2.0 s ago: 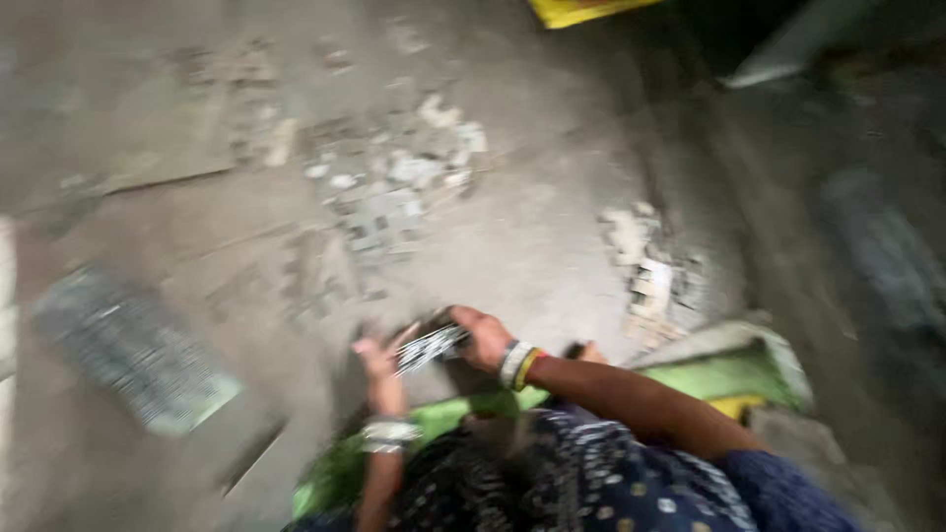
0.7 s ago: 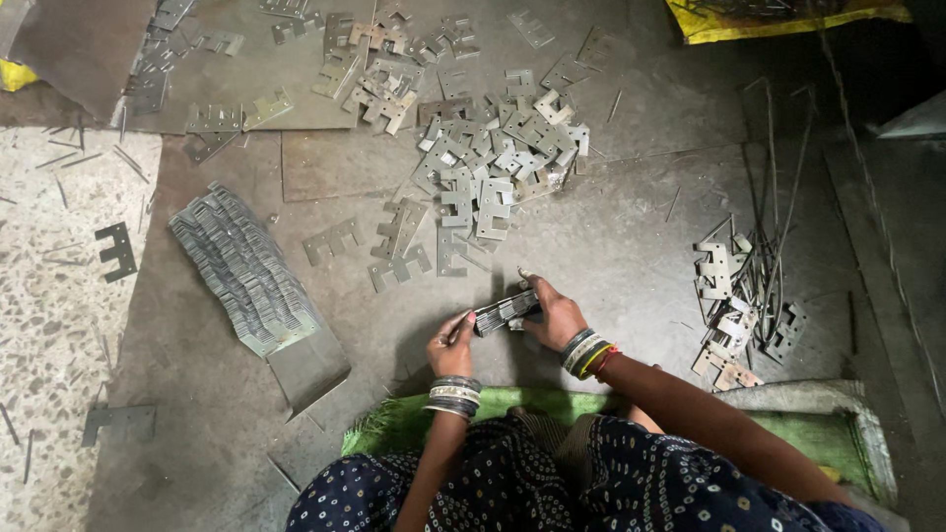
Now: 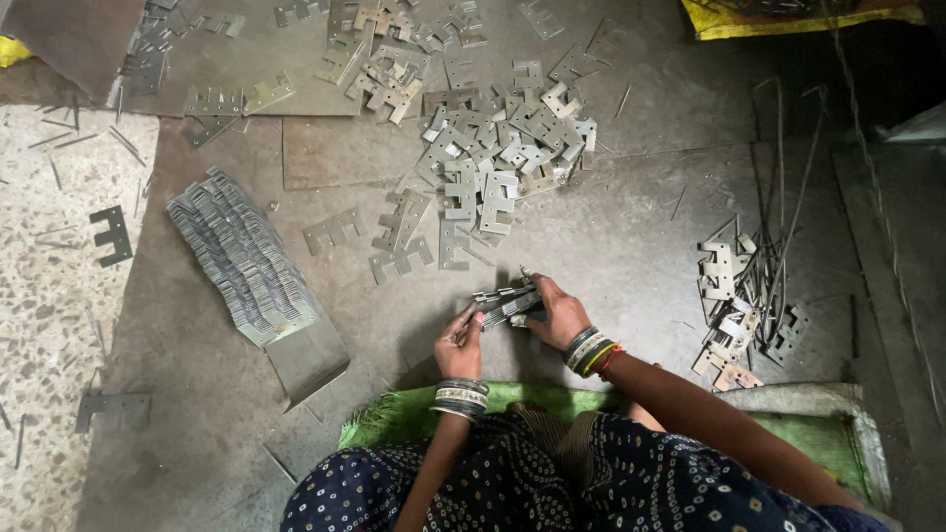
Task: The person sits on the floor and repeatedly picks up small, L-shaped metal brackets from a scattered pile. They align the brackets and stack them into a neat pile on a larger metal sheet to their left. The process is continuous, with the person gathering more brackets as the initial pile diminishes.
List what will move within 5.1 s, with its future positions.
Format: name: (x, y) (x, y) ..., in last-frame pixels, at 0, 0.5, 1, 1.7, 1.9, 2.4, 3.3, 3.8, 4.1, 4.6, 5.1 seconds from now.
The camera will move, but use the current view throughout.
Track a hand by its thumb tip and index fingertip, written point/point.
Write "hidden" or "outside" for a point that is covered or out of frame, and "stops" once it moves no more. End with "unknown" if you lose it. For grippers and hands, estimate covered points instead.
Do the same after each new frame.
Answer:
left hand: (479, 317)/(474, 304) (486, 320)/(455, 293) (501, 318)/(470, 286) (496, 317)/(468, 283) (496, 317)/(462, 284) (497, 316)/(460, 287) (487, 308)/(445, 283) (486, 303)/(444, 280) (489, 306)/(450, 282) (494, 309)/(485, 301) (422, 295)/(424, 281)

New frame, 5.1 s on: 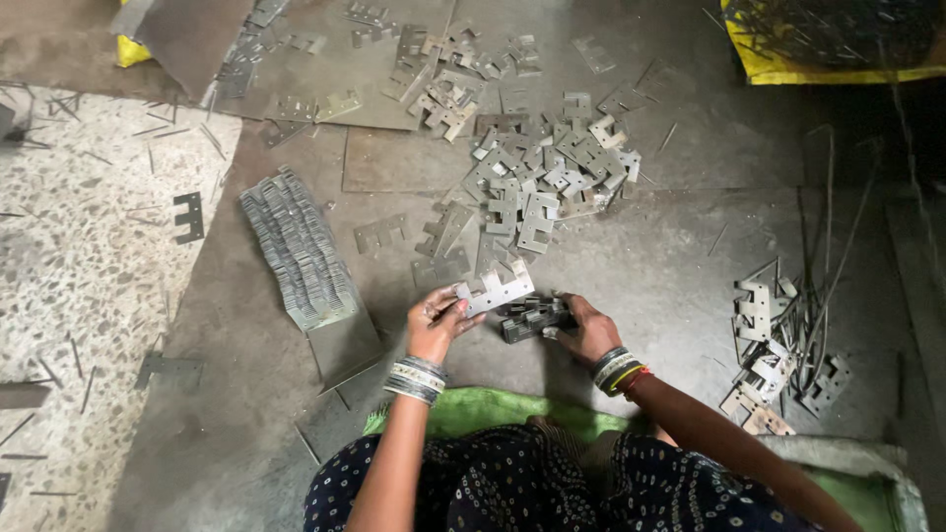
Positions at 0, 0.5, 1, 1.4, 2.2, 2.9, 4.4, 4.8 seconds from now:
bundle of dark E-shaped metal plates: (535, 318) (534, 317) (533, 319) (534, 320) (579, 323) (340, 316) hidden hidden
shiny E-shaped metal plate: (495, 290) (481, 291) (465, 319) (466, 321) stops
left hand: (462, 303)/(465, 291) (449, 309)/(449, 296) (443, 319)/(431, 293) (488, 293)/(490, 277) (567, 337)/(565, 311) (350, 329)/(331, 314) (493, 356)/(479, 328) (481, 368)/(472, 338)
right hand: (554, 332)/(561, 293) (558, 333)/(562, 295) (560, 333)/(561, 302) (553, 336)/(561, 303) (593, 350)/(598, 304) (769, 340)/(787, 350) (755, 351)/(768, 346) (932, 418)/outside

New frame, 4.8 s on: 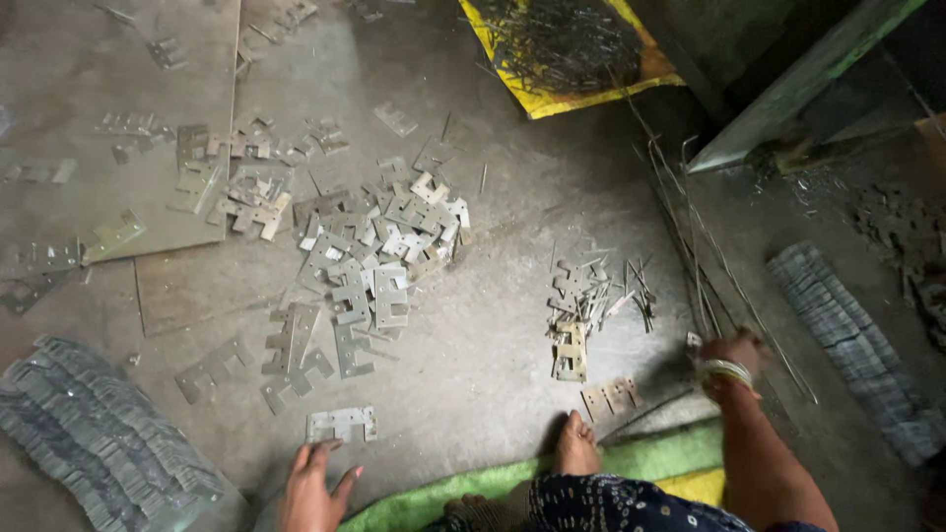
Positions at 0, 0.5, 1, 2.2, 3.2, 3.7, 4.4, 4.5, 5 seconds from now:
shiny E-shaped metal plate: (341, 424) (341, 424) (334, 439) (457, 407) hidden hidden hidden hidden hidden
fanned stack of silver E-shaped metal plates: hidden hidden hidden hidden (211, 373) (234, 378) (244, 395) (250, 396) (301, 419)
left hand: (356, 471)/(336, 442) (346, 470)/(323, 429) (374, 458)/(370, 413) (355, 459)/(350, 447) (205, 391)/(209, 385) (243, 392)/(237, 388) (240, 405)/(244, 394) (240, 411)/(248, 400) (300, 417)/(302, 397)
right hand: (713, 344)/(722, 333) (723, 336)/(754, 319) (725, 330)/(753, 316) (418, 228)/(404, 190) (509, 438)/(503, 433) (394, 242)/(379, 221) (353, 300)/(356, 279) (349, 293)/(352, 264) (357, 291)/(354, 278)

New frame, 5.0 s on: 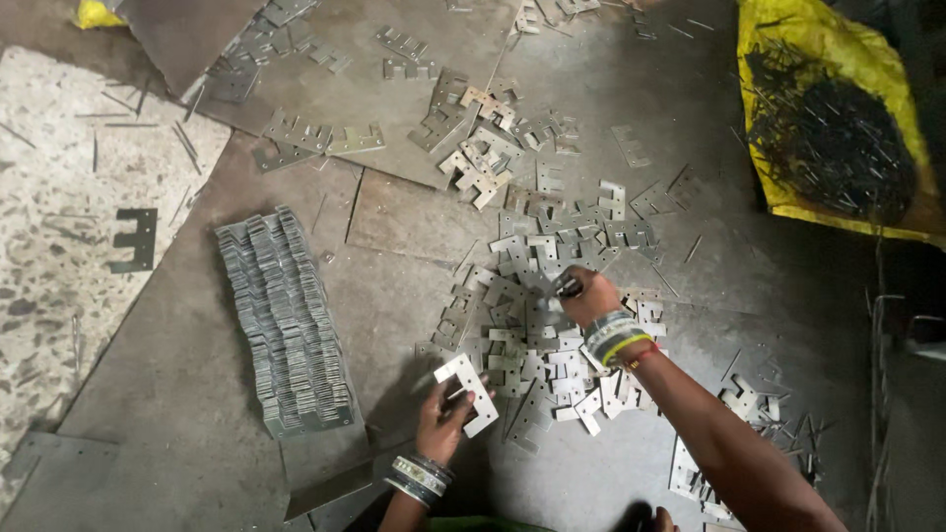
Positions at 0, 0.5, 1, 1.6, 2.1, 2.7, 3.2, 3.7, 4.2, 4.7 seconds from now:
fanned stack of silver E-shaped metal plates: (466, 393) (448, 374) (446, 376) (428, 370) (438, 377) (464, 390) (476, 400) stops
left hand: (470, 391)/(471, 372) (464, 379)/(460, 372) (443, 357)/(451, 350) (411, 356)/(426, 338) (423, 357)/(430, 346) (472, 369)/(477, 373) (477, 377)/(485, 368) (431, 367)/(470, 364) (441, 360)/(477, 364) (453, 366)/(471, 374)
right hand: (556, 300)/(557, 286) (507, 299)/(505, 267) (497, 331)/(489, 319) (490, 341)/(464, 331) (598, 367)/(600, 366) (544, 357)/(534, 344) (554, 331)/(576, 305) (499, 354)/(512, 315) (522, 287)/(531, 276) (581, 275)/(570, 256)

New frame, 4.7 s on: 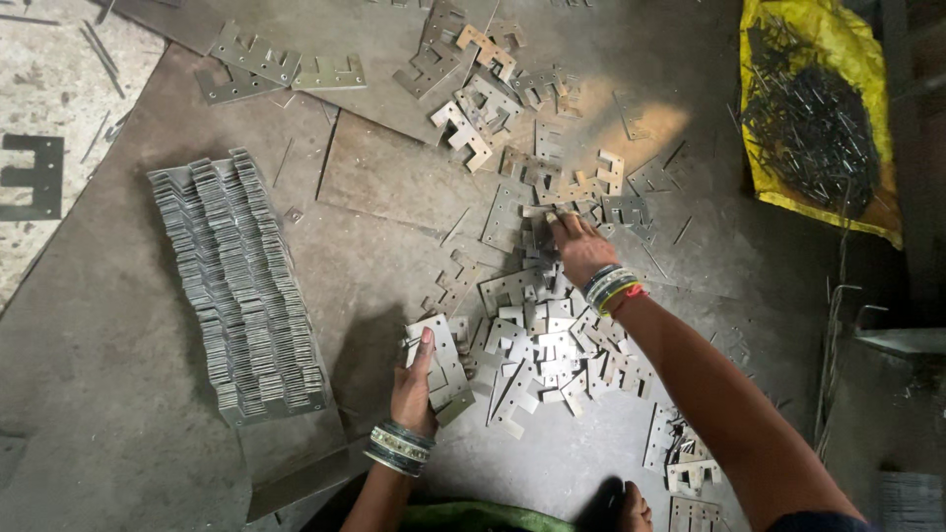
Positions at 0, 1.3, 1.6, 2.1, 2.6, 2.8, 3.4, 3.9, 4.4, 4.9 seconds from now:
fanned stack of silver E-shaped metal plates: (440, 366) (446, 366) (444, 367) (460, 389) (520, 435) (517, 432) (510, 440) (504, 429) (515, 440) (539, 433)
left hand: (423, 334)/(440, 341) (416, 331)/(450, 335) (419, 329)/(449, 334) (450, 363)/(473, 363) (497, 391)/(528, 392) (495, 391)/(525, 394) (484, 396)/(521, 399) (482, 397)/(503, 393) (496, 404)/(512, 397) (500, 403)/(541, 396)
right hand: (564, 242)/(554, 220) (524, 301)/(503, 276) (532, 293)/(516, 284) (628, 382)/(629, 344) (626, 384)/(632, 348) (623, 388)/(623, 378) (608, 379)/(601, 347) (593, 384)/(571, 361) (616, 362)/(610, 344) (623, 315)/(640, 301)

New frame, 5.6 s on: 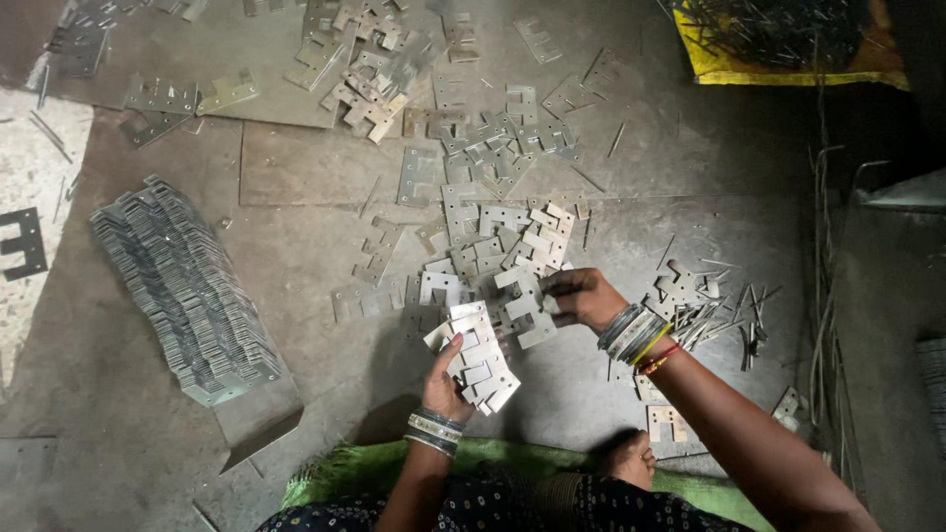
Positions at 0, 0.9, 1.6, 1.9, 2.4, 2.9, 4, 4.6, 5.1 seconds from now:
fanned stack of silver E-shaped metal plates: (475, 356) (469, 364) (464, 361) (468, 369) (459, 373) (460, 375) (440, 378) (442, 371) (434, 365)
left hand: (459, 341)/(481, 331) (453, 350)/(473, 340) (452, 352)/(472, 341) (450, 355)/(477, 346) (433, 350)/(467, 342) (429, 346)/(465, 338) (423, 361)/(452, 349) (414, 355)/(434, 347) (391, 348)/(424, 342)
right hand: (550, 303)/(539, 289) (572, 261)/(555, 245) (555, 272)/(539, 251) (544, 261)/(518, 238) (547, 251)/(524, 237) (558, 299)/(534, 280) (500, 302)/(522, 255) (493, 312)/(512, 276) (497, 327)/(481, 315)

